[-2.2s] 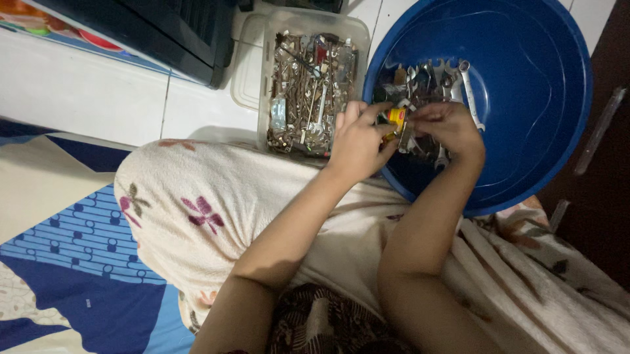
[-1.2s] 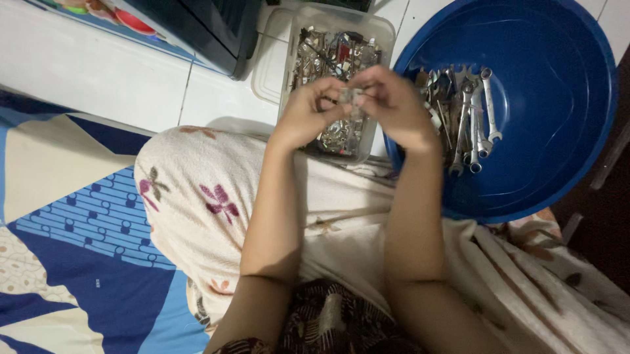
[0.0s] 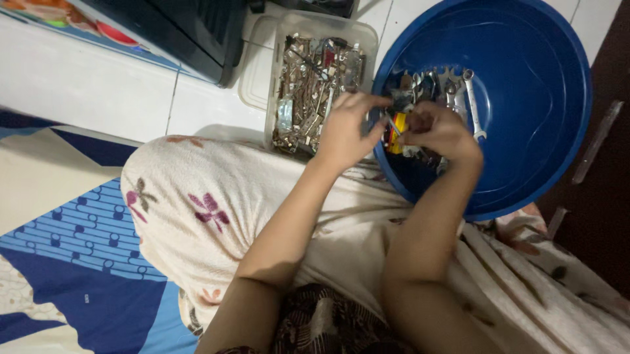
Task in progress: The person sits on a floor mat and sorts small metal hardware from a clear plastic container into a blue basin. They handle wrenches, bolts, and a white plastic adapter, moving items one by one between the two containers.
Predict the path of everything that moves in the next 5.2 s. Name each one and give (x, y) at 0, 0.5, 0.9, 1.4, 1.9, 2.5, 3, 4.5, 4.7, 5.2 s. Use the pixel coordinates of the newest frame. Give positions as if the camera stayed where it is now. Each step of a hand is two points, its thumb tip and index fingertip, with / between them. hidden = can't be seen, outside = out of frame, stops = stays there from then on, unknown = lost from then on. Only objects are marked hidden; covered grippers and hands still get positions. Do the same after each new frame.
silver metal tool with thin handles: (393, 124) (402, 115) (422, 116) (367, 101) (298, 114) (290, 124) (285, 132) stops
small yellow and red box: (397, 133) (397, 133) (397, 133) (397, 133) (397, 133) (397, 133) (397, 133) (343, 96) (331, 116) (332, 128)
left hand: (381, 122)/(386, 103) (382, 125)/(389, 101) (392, 132)/(398, 92) (360, 94)/(373, 82) (288, 111)/(283, 89) (286, 131)/(281, 117) (352, 108)/(359, 82) (333, 117)/(333, 70) (325, 129)/(325, 91) (327, 135)/(321, 106)
right hand: (404, 141)/(408, 123) (418, 131)/(422, 116) (440, 132)/(453, 119) (395, 125)/(391, 94) (306, 131)/(295, 117) (293, 143)/(291, 135) (384, 113)/(376, 99) (361, 104)/(353, 72) (339, 120)/(333, 95) (329, 126)/(328, 113)

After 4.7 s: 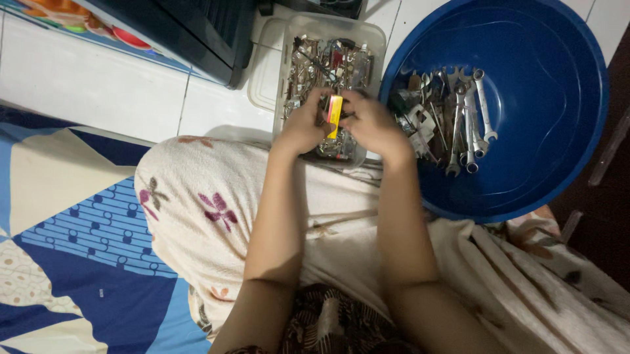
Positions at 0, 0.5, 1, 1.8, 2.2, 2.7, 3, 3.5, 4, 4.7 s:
small yellow and red box: (334, 116) (335, 128) (343, 138) (362, 142) stops
short curved pink cable: hidden hidden hidden hidden hidden (485, 116) (443, 112) (338, 87) (343, 74) (345, 66)
left hand: (330, 129)/(330, 91) (333, 135)/(326, 106) (342, 142)/(335, 115) (371, 108)/(374, 84) (417, 135)/(428, 126) (430, 137)/(438, 92) (391, 107)/(399, 98) (306, 76)/(302, 56) (311, 83)/(312, 71) (400, 115)/(407, 98)
right hand: (344, 120)/(339, 95) (334, 126)/(334, 113) (351, 132)/(338, 115) (453, 118)/(456, 104) (430, 134)/(436, 117) (477, 147)/(482, 128) (443, 137)/(445, 118) (346, 110)/(344, 97) (346, 113)/(347, 101) (440, 111)/(442, 95)

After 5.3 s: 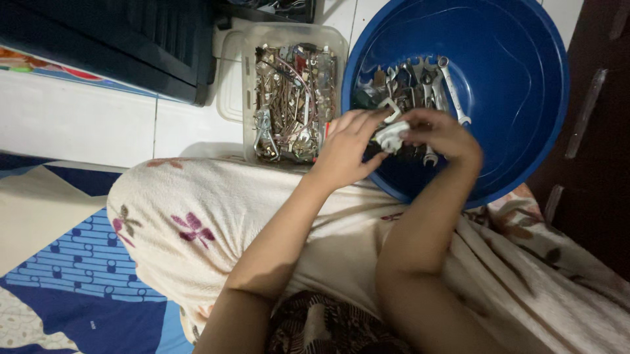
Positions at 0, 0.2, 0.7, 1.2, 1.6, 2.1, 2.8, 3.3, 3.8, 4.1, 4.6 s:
white plug adapter body: (392, 137) (398, 128) (320, 101) (292, 106) (362, 121) (368, 118) (305, 101) (287, 106) (291, 105) (283, 100) (292, 108)
white plug adapter cover: (389, 109) (389, 109) (389, 109) (389, 109) (389, 109) (392, 115) (343, 99) (302, 104) (311, 98) (302, 90) (316, 102)
left hand: (383, 157)/(388, 113) (389, 155)/(386, 106) (326, 123)/(316, 86) (307, 118)/(291, 94) (372, 134)/(357, 104) (369, 135)/(359, 107) (286, 104)/(305, 88) (274, 99)/(288, 86) (306, 115)/(296, 85) (304, 112)/(288, 72) (314, 125)/(299, 85)
right hand: (402, 136)/(400, 123) (413, 126)/(409, 114) (346, 105)/(338, 83) (315, 110)/(304, 90) (409, 108)/(412, 78) (393, 133)/(393, 99) (357, 107)/(351, 80) (316, 97)/(302, 89) (319, 97)/(323, 78) (307, 116)/(312, 83) (319, 128)/(327, 93)

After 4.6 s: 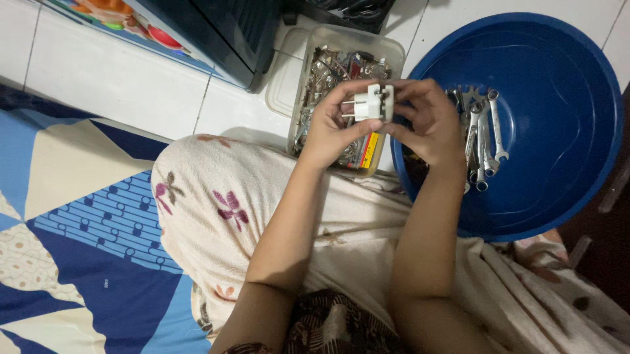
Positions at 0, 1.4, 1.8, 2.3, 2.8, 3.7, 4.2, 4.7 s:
white plug adapter body: (367, 104) (351, 102) (362, 100) (360, 91) (362, 96) (318, 139) (313, 148) hidden
white plug adapter cover: (388, 103) (353, 97) (365, 95) (368, 95) (369, 88) hidden hidden hidden
left hand: (379, 125)/(372, 84) (344, 97)/(359, 71) (362, 104)/(369, 76) (362, 112)/(366, 67) (365, 113)/(354, 65) (310, 112)/(317, 98) (315, 126)/(308, 132) (346, 107)/(347, 103)
right hand: (383, 128)/(401, 96) (368, 106)/(374, 78) (373, 103)/(376, 73) (367, 110)/(378, 82) (380, 119)/(391, 97) (326, 138)/(325, 126) (318, 150)/(320, 141) (346, 144)/(333, 138)

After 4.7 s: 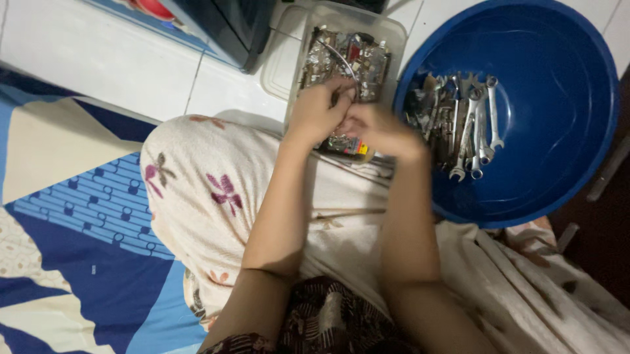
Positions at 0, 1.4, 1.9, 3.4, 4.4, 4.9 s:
black two-pin plug: hidden hidden hidden hidden (432, 125) (395, 100)
left hand: (352, 92)/(352, 88) (417, 129)/(433, 89) (414, 130)/(430, 90) (360, 126)/(356, 112) (408, 116)/(418, 87) (389, 103)/(393, 79)
right hand: (350, 132)/(336, 125) (425, 129)/(431, 114) (413, 125)/(412, 116) (380, 129)/(371, 105) (442, 118)/(441, 111) (406, 95)/(405, 85)

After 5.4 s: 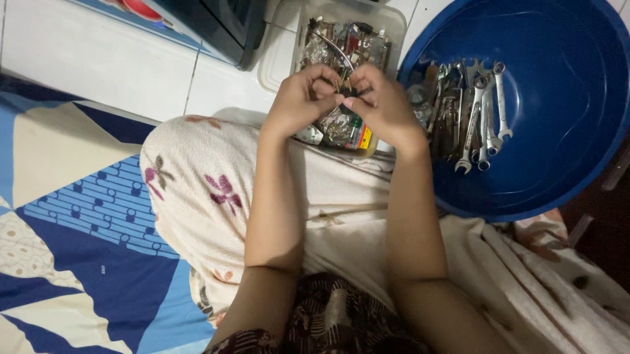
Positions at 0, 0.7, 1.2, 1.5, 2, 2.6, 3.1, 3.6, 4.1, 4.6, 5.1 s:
white plug adapter body: (309, 135) (325, 135) (347, 92) (346, 94) (337, 87) (327, 75) (340, 81) (333, 70) (335, 82) (322, 128) hidden
white plug adapter cover: hidden hidden (352, 89) (352, 90) (349, 83) (348, 63) (361, 74) (341, 66) (349, 78) (326, 124) hidden
black two-pin plug: (348, 91) (361, 97) (400, 71) (394, 85) (375, 85) (411, 63) (413, 68) (403, 75) (374, 82) (380, 83) (332, 124)
left hand: (339, 103)/(336, 84) (314, 139)/(316, 122) (336, 77)/(360, 82) (333, 78)/(362, 66) (348, 103)/(344, 50) (350, 91)/(331, 53) (360, 98)/(346, 60) (337, 84)/(331, 46) (346, 95)/(346, 54) (323, 146)/(332, 118) (314, 126)/(303, 107)
right hand: (347, 101)/(352, 81) (362, 96)/(366, 73) (396, 81)/(415, 57) (390, 95)/(407, 70) (370, 94)/(385, 74) (412, 65)/(423, 50) (409, 69)/(425, 52) (397, 83)/(413, 61) (367, 88)/(379, 70) (374, 84)/(370, 73) (340, 131)/(338, 113)

